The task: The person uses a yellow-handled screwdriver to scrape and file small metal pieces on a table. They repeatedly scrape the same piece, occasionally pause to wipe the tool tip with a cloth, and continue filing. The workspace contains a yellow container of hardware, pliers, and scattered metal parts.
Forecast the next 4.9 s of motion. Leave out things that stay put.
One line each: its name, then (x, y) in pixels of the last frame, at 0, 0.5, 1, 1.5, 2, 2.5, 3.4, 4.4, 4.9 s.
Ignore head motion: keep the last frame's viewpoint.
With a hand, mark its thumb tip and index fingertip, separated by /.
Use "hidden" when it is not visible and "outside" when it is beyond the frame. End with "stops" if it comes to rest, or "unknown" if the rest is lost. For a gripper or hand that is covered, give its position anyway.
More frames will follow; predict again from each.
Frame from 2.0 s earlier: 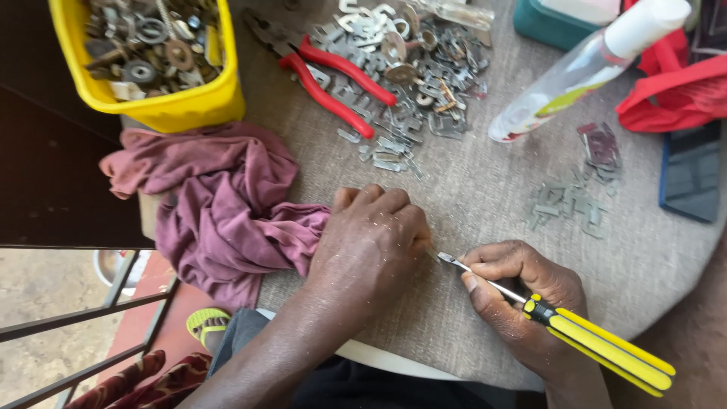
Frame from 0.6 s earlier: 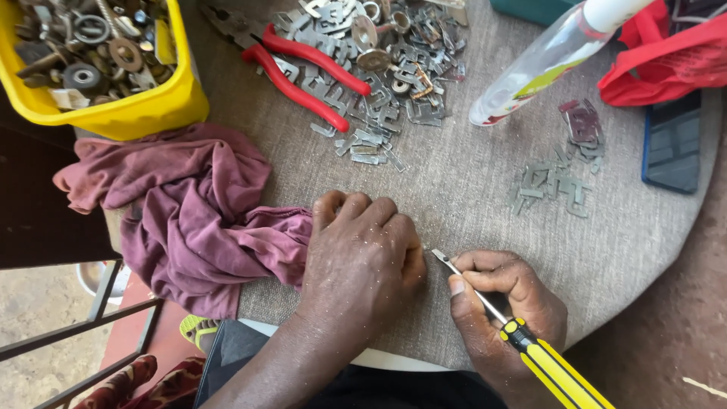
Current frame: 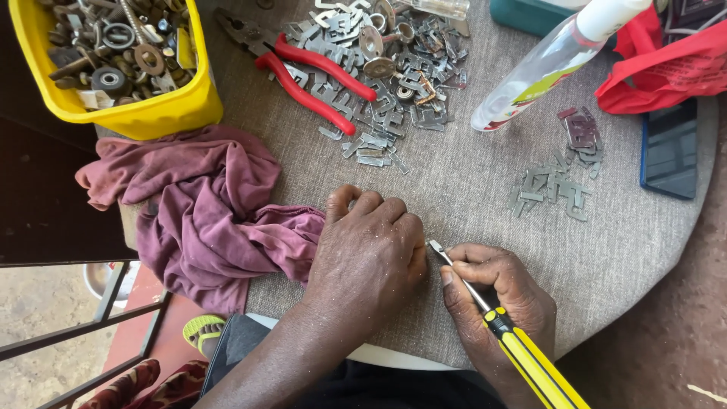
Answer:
yellow-handled screwdriver: (508, 335) (510, 332) (530, 329) (510, 325) (514, 330) (510, 325) (507, 327) (570, 255) (540, 265)
purple-pink cloth: (202, 211) (202, 211) (202, 211) (202, 211) (202, 211) (202, 211) (202, 211) (214, 236) (209, 236)
left hand: (420, 241)/(407, 251) (414, 241)/(405, 251) (414, 235)/(405, 249) (416, 236)/(404, 250) (416, 240)/(407, 251) (419, 239)/(408, 249) (420, 243)/(409, 255) (404, 266)/(407, 261) (408, 280)/(382, 255)
right hand: (444, 274)/(454, 276) (445, 272)/(452, 273) (453, 275)/(462, 277) (443, 266)/(449, 265) (447, 269)/(455, 271) (446, 265)/(450, 264) (442, 268)/(449, 265) (535, 268)/(496, 248) (503, 269)/(471, 251)

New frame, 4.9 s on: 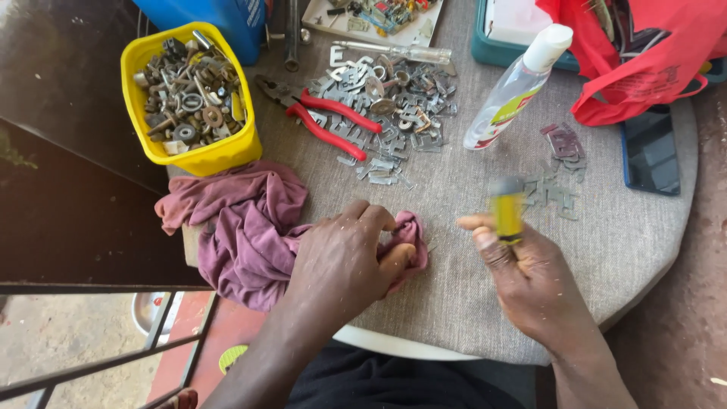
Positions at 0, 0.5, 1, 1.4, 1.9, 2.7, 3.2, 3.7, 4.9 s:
yellow-handled screwdriver: (509, 231) (447, 243) (466, 223) (441, 225) (451, 230) (449, 226) (444, 226) (442, 215) (534, 188)
purple-pink cloth: (252, 233) (254, 233) (255, 238) (245, 237) (250, 236) (249, 236) (244, 235) (238, 237) (240, 227)
small flat metal piece: (433, 242) (435, 242) (437, 242) hidden hidden hidden hidden (384, 229) (490, 211)
left hand: (405, 250)/(384, 234) (382, 232)/(378, 238) (360, 246)/(375, 244) (403, 255)/(398, 245) (390, 230)/(387, 240) (378, 227)/(395, 216) (376, 229)/(392, 226) (353, 231)/(385, 199) (383, 243)/(394, 210)
right hand: (478, 235)/(456, 227) (437, 259)/(458, 267) (449, 251)/(452, 254) (409, 248)/(408, 244) (420, 249)/(401, 241) (419, 236)/(408, 233) (407, 252)/(412, 246) (404, 236)/(404, 229) (505, 211)/(501, 208)

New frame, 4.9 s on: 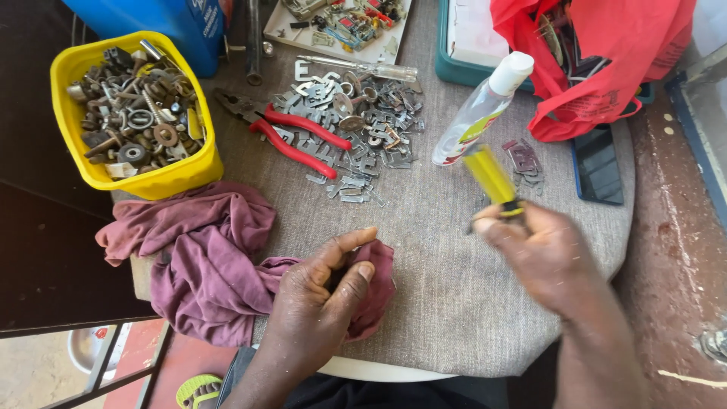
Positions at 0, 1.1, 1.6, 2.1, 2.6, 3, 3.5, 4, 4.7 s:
yellow-handled screwdriver: (508, 204) (577, 249) (563, 306) (558, 307) (554, 307) (554, 305) (552, 304) (530, 305) (513, 298)
purple-pink cloth: (209, 259) (236, 246) stops
left hand: (367, 268)/(376, 232) (372, 202)/(367, 204) (403, 239)/(424, 218) (415, 242)/(405, 242) (409, 255)/(408, 252) (423, 250)/(406, 259) (420, 252)/(409, 265) (437, 284)/(426, 262) (441, 302)/(425, 253)
right hand: (482, 228)/(477, 224) (526, 253)/(503, 249) (481, 272)/(490, 260) (482, 268)/(492, 256) (477, 268)/(485, 260) (479, 267)/(486, 260) (477, 268)/(484, 262) (459, 269)/(468, 272) (447, 266)/(454, 269)

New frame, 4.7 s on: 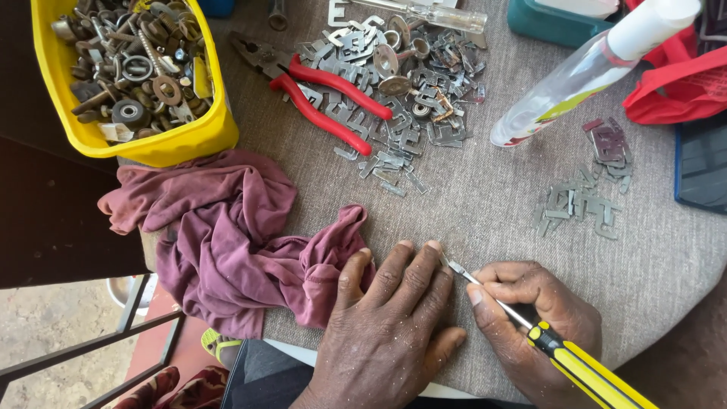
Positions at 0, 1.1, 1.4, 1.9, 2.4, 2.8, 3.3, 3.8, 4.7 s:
yellow-handled screwdriver: (556, 348) (556, 339) (560, 339) (566, 326) (560, 319) (548, 313) (553, 312) (541, 313) (541, 316)
left hand: (461, 332)/(448, 271) (474, 334)/(446, 270) (473, 332)/(452, 268) (479, 330)/(455, 271) (476, 328)/(452, 271) (470, 326)/(452, 268) stops
right hand: (473, 290)/(481, 296) (471, 285)/(486, 290) (474, 287)/(486, 293) (477, 281)/(490, 286) (473, 277)/(479, 278) (464, 270)/(472, 273) stops

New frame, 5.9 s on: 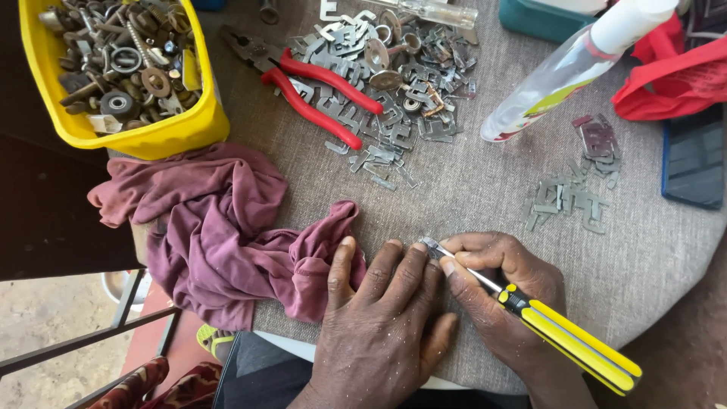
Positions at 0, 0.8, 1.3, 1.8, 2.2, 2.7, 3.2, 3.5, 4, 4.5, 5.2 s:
yellow-handled screwdriver: (527, 309) (519, 307) (541, 326) (541, 330) (539, 328) (539, 325) (535, 315) (546, 320) (540, 319) (591, 326) (608, 335)
small flat metal piece: (426, 242) (422, 240) (425, 245) (423, 244) (426, 245) (425, 243) (426, 245) (424, 244) (422, 241) (436, 250) (455, 260)
left hand: (453, 316)/(437, 265) (450, 310)/(433, 264) (454, 313)/(437, 264) (447, 307)/(434, 263) (452, 308)/(436, 264) (450, 304)/(437, 264) (448, 303)/(438, 264) (447, 300)/(436, 264) (443, 298)/(433, 260) (437, 276)/(441, 273) (441, 275)/(440, 272)
right hand: (449, 267)/(457, 266) (444, 261)/(452, 262) (457, 280)/(470, 283) (457, 279)/(466, 285) (457, 283)/(464, 283) (458, 280)/(465, 282) (454, 271)/(463, 272) (458, 273)/(470, 278) (455, 271)/(462, 275) (493, 269)/(510, 273) (512, 272)/(527, 282)

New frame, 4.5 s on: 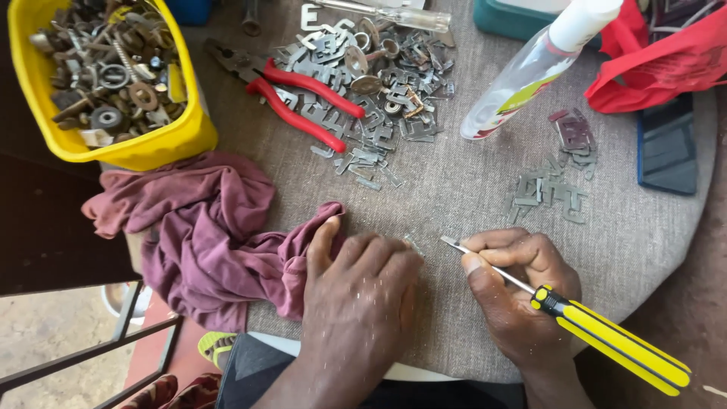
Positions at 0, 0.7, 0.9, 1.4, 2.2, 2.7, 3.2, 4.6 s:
yellow-handled screwdriver: (561, 309) (578, 317) (563, 317) (509, 314) (502, 309) (497, 301) (546, 305) (514, 317)
small flat metal piece: (412, 243) (431, 251) (429, 253) (418, 236) (411, 232) (407, 227) (415, 232) (419, 234)
left hand: (414, 268)/(418, 264) (418, 266)/(418, 264) (436, 287)/(428, 285) (424, 283)/(421, 247) (413, 281)/(413, 246) (408, 279)/(413, 243) (418, 271)/(421, 247) (413, 283)/(418, 259)
right hand: (469, 259)/(485, 263) (487, 261)/(501, 270) (474, 267)/(489, 271) (434, 259)/(451, 265) (430, 259)/(445, 265) (427, 253)/(442, 256) (461, 255)/(474, 261) (441, 267)/(455, 270)

